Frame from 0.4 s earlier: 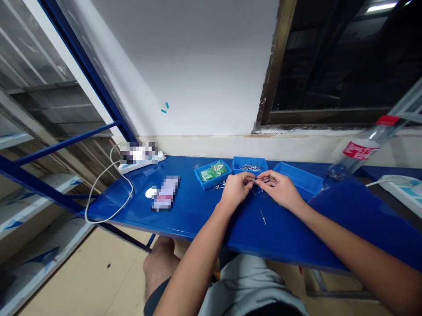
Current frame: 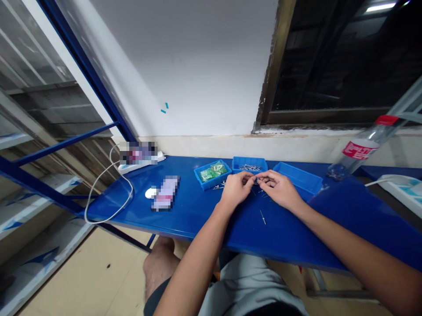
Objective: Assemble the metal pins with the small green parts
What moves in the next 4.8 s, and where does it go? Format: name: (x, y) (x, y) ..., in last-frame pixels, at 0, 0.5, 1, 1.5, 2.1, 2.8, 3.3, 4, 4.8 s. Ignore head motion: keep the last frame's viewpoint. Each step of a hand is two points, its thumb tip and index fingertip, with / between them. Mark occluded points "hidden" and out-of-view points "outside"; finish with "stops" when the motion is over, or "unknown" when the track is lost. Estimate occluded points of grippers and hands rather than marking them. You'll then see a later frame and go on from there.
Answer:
small bunch of metal pins: (256, 178) (255, 179) (256, 178) (255, 179) (256, 176) (252, 173) (250, 173) (254, 178) hidden
left hand: (255, 179)/(257, 179) (254, 182)/(257, 179) (254, 181)/(253, 165) (253, 183)/(257, 178) (255, 180)/(255, 174) (250, 174)/(246, 160) (246, 168)/(239, 159) (255, 182)/(257, 165) (282, 213)/(283, 199)
right hand: (257, 182)/(256, 179) (257, 181)/(257, 177) (258, 183)/(253, 177) (257, 182)/(254, 178) (258, 180)/(259, 176) (258, 182)/(255, 169) (259, 177)/(258, 171) (257, 181)/(255, 176) (275, 172)/(274, 166)

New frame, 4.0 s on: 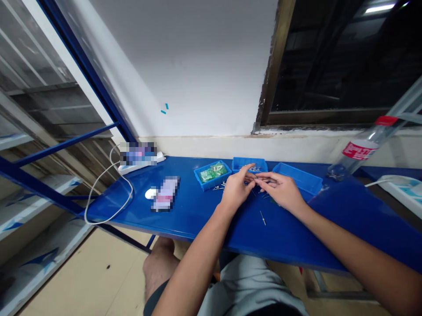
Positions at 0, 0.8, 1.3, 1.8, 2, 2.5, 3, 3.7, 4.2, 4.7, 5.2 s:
small green packet: hidden (281, 200) (271, 189) (260, 177) (257, 175) (262, 179) (258, 173) (255, 174) (262, 174) (252, 172) (262, 175)
left hand: (255, 183)/(257, 165) (282, 213)/(284, 199) (266, 191)/(269, 190) (257, 175)/(259, 171) (258, 177)/(255, 165) (263, 186)/(266, 176) (258, 178)/(255, 168) (254, 177)/(254, 170) (262, 181)/(259, 178) (254, 175)/(253, 173) (263, 183)/(260, 177)
right hand: (257, 181)/(255, 177) (275, 172)/(274, 167) (269, 174)/(268, 171) (259, 181)/(260, 178) (260, 180)/(262, 175) (265, 174)/(264, 171) (261, 178)/(262, 177) (260, 178)/(263, 172) (262, 178)/(265, 174) (263, 175)/(266, 171) (263, 176)/(263, 174)

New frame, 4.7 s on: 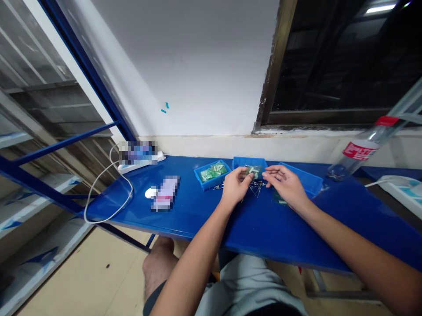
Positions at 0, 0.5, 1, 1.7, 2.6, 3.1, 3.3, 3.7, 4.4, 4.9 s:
small green packet: (253, 172) (262, 175) (255, 173) (252, 172) (262, 177) (253, 173) (255, 174) (258, 173) (253, 173) (233, 160)
left hand: (255, 175)/(253, 173) (264, 183)/(260, 176) (259, 178)/(256, 173) (255, 177)/(257, 172) (260, 179)/(262, 176) (255, 176)/(257, 174) (257, 178)/(253, 173) (251, 176)/(256, 176) (262, 176)/(259, 178) (233, 167)/(236, 154)

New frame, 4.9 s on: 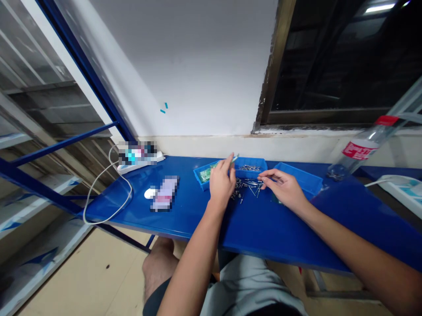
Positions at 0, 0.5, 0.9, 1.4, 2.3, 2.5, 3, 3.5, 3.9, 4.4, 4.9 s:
small green packet: (232, 161) (217, 167) (216, 168) (212, 171) stops
left hand: (233, 167)/(235, 154) (213, 169)/(213, 168) (215, 167)/(214, 165) (247, 175)/(251, 173) (253, 180)/(257, 175) (252, 183)/(260, 179) (259, 181)/(259, 180) (253, 185)/(257, 183) (254, 181)/(257, 182) (253, 183)/(257, 179) (255, 179)/(256, 180)
right hand: (262, 177)/(260, 176) (259, 182)/(256, 180) (254, 193)/(246, 193) (249, 200)/(238, 200) (256, 183)/(259, 178) (256, 182)/(260, 178) (258, 183)/(257, 181) stops

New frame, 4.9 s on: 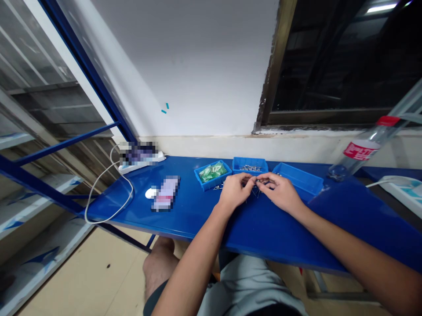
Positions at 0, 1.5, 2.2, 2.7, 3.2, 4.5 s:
metal pin assembly: (256, 181) (255, 181) (259, 177) (274, 174) hidden (295, 179)
left hand: (256, 179)/(257, 180) (253, 184)/(257, 180) (256, 181)/(258, 172) (260, 189)/(261, 183) (253, 192)/(255, 190) (253, 183)/(258, 175)
right hand: (258, 183)/(255, 181) (257, 182)/(258, 179) (259, 180)/(263, 170) (271, 174)/(266, 171) (272, 174)/(273, 172) (259, 185)/(256, 183)

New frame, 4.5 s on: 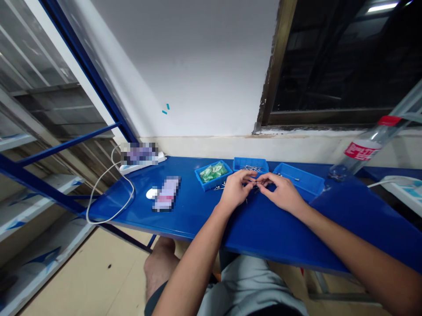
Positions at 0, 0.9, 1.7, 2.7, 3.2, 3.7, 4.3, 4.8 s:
metal pin assembly: (256, 181) (255, 182) (257, 180) (258, 180) (266, 177) (268, 178) (258, 180) (257, 179)
left hand: (254, 184)/(259, 176) (254, 185)/(255, 167) (257, 178)/(253, 163) (258, 178)/(258, 178) (258, 180)/(259, 177) (257, 195)/(263, 194) (250, 186)/(255, 185) (255, 182)/(258, 176)
right hand: (260, 186)/(257, 183) (258, 184)/(256, 182) (257, 183)/(255, 185) (256, 184)/(254, 184) (262, 176)/(259, 179) (261, 174)/(260, 182) (258, 182)/(255, 180) (258, 187)/(257, 180)

